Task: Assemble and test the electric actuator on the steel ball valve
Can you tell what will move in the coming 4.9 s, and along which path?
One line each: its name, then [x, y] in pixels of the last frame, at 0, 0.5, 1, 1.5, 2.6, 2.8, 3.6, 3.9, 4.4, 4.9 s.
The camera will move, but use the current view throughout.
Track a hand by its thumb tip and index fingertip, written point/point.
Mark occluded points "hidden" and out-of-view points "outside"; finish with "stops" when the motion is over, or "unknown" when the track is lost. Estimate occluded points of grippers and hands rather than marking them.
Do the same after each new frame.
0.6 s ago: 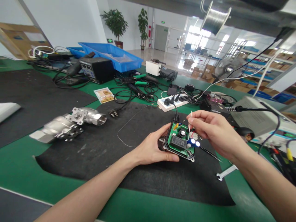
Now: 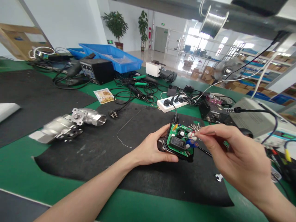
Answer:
thin silver hex key: [193, 134] [191, 144] [194, 133] [187, 128] [190, 141] [191, 145] [191, 144] [190, 145] [187, 152] [190, 147]
right hand: [203, 136]/[202, 135] [211, 158]/[197, 155] [200, 131]/[201, 130] [185, 117]/[188, 123] [202, 144]/[196, 143] [206, 153]/[196, 152] [207, 150]/[197, 152] [207, 151]/[197, 153] [205, 166]/[191, 160] [205, 151]/[193, 153]

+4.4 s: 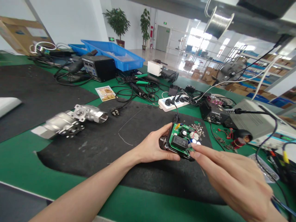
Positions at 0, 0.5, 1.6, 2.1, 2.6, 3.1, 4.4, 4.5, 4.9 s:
thin silver hex key: [190, 150] [193, 145] [191, 125] [188, 128] [191, 125] [190, 124] [192, 124] [194, 124] [195, 130]
right hand: [207, 164]/[194, 158] [208, 150]/[196, 151] [189, 116]/[194, 125] [184, 123]/[190, 127] [187, 117]/[188, 123] [186, 117]/[187, 123] [188, 117]/[187, 118] [191, 117]/[191, 118] [201, 129]/[203, 127]

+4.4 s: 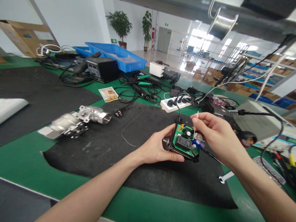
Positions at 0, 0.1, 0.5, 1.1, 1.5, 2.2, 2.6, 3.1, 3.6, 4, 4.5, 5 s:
black actuator with green circuit board and cord: [184, 142] [184, 142] [184, 142] [184, 142] [184, 142] [184, 142] [184, 142] [184, 143] [184, 142] [185, 152] [187, 152] [188, 160]
thin silver hex key: [196, 125] [198, 125] [199, 132] [198, 140] [197, 142] [197, 141] [199, 132] [199, 125] [219, 125] hidden hidden hidden
left hand: [185, 163]/[183, 125] [185, 163]/[183, 125] [185, 163]/[183, 126] [184, 163]/[181, 126] [184, 163]/[181, 125] [184, 163]/[181, 126] [185, 163]/[184, 125] [185, 163]/[183, 125] [185, 164]/[182, 126] [188, 175]/[180, 131] [187, 175]/[181, 132] [176, 178]/[179, 140]
right hand: [192, 118]/[190, 120] [195, 119]/[194, 119] [205, 130]/[208, 129] [208, 145]/[206, 143] [212, 146]/[204, 146] [210, 142]/[202, 143] [203, 124]/[204, 126] [198, 119]/[198, 122] [219, 126]/[221, 123] [206, 161]/[193, 156] [204, 154]/[197, 148] [174, 103]/[177, 102]

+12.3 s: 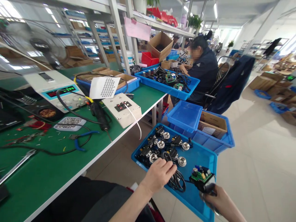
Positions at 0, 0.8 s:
black actuator with green circuit board and cord: [203, 179] [189, 181]
left hand: [171, 169]/[175, 167] [176, 180]/[178, 181]
right hand: [204, 193]/[203, 193] [196, 192]/[198, 190]

